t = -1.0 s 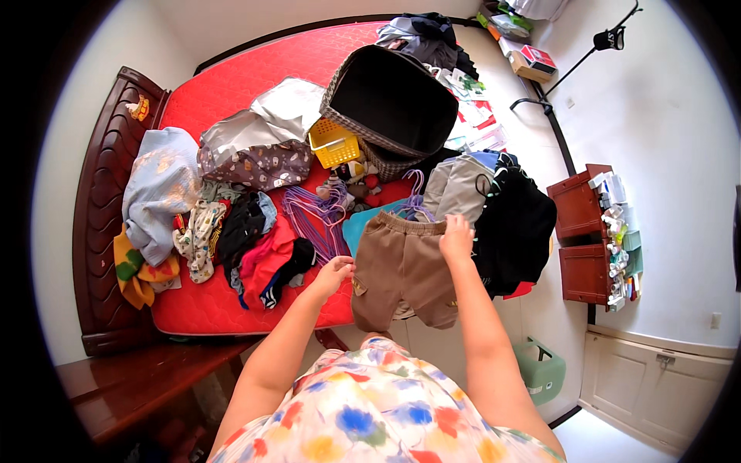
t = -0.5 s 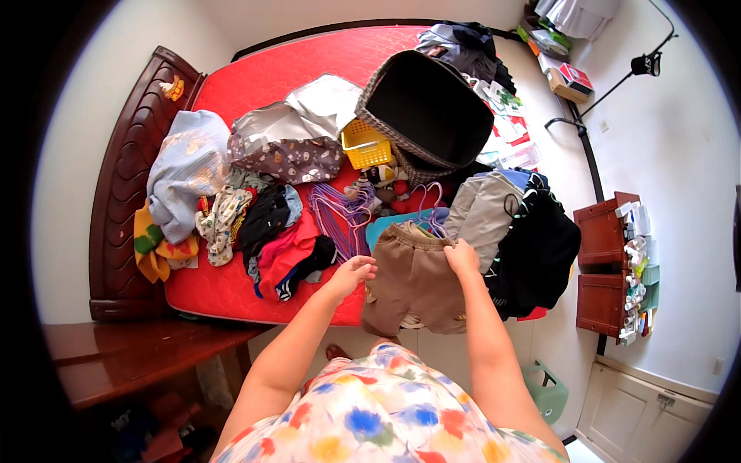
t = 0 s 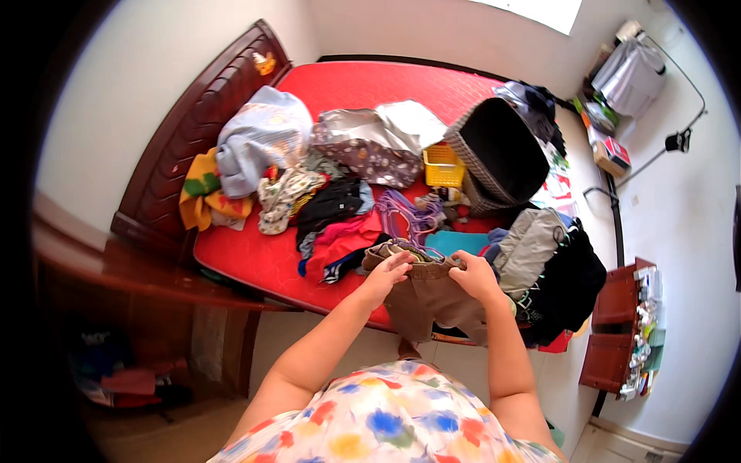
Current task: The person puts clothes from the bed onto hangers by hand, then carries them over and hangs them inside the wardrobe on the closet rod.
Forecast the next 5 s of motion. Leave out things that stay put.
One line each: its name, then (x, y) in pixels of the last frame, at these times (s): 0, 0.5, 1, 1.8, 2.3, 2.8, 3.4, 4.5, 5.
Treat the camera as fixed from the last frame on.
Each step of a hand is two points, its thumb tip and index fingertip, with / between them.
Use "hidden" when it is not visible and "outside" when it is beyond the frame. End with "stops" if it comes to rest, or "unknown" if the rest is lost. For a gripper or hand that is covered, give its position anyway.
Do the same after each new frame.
brown shorts on a purple hanger: (434, 295) (279, 386) (180, 401) (118, 379) (81, 357) (77, 348) (69, 358) stops
light beige shorts on a purple hanger: (362, 344) (245, 357) (148, 352) (130, 357) (96, 324) (97, 320) (95, 322) (105, 339) (106, 339)
green shorts on a pale pink hanger: hidden hidden (157, 343) (119, 340) (97, 317) (96, 307) (94, 313) (95, 323) (100, 327)
left hand: (406, 262)/(409, 252) (263, 345)/(266, 328) (190, 391)/(177, 373) (132, 367)/(118, 361) (92, 351)/(77, 344) (85, 346)/(73, 337) (88, 350)/(76, 347) (103, 336)/(102, 327) (101, 335)/(102, 327)
right hand: (454, 268)/(454, 256) (299, 338)/(295, 319) (185, 348)/(178, 335) (119, 354)/(114, 345) (93, 318)/(88, 307) (92, 307)/(87, 298) (87, 312)/(84, 305) (107, 344)/(99, 328) (103, 333)/(99, 323)

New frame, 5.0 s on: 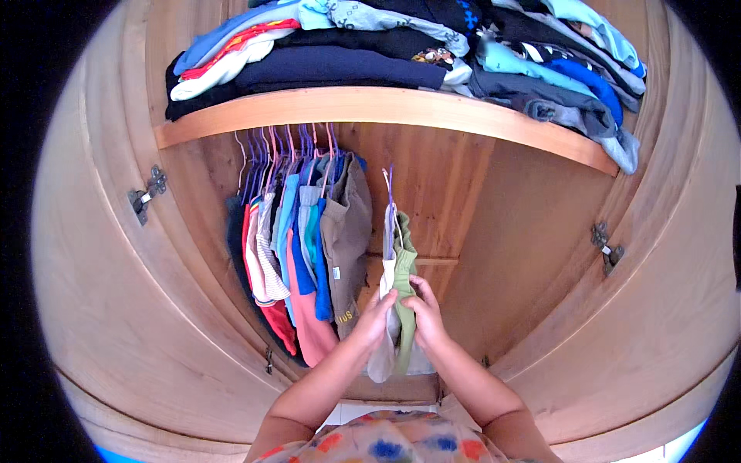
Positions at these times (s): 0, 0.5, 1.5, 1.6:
light beige shorts on a purple hanger: (386, 295) (376, 288) (342, 275) (340, 277)
green shorts on a pale pink hanger: (405, 284) (407, 292) (370, 264) (368, 265)
left hand: (394, 289)/(397, 279) (376, 280)/(385, 268) (334, 216)/(348, 219) (334, 220)/(344, 219)
right hand: (403, 299)/(406, 276) (421, 294)/(417, 266) (373, 234)/(379, 214) (375, 236)/(382, 216)

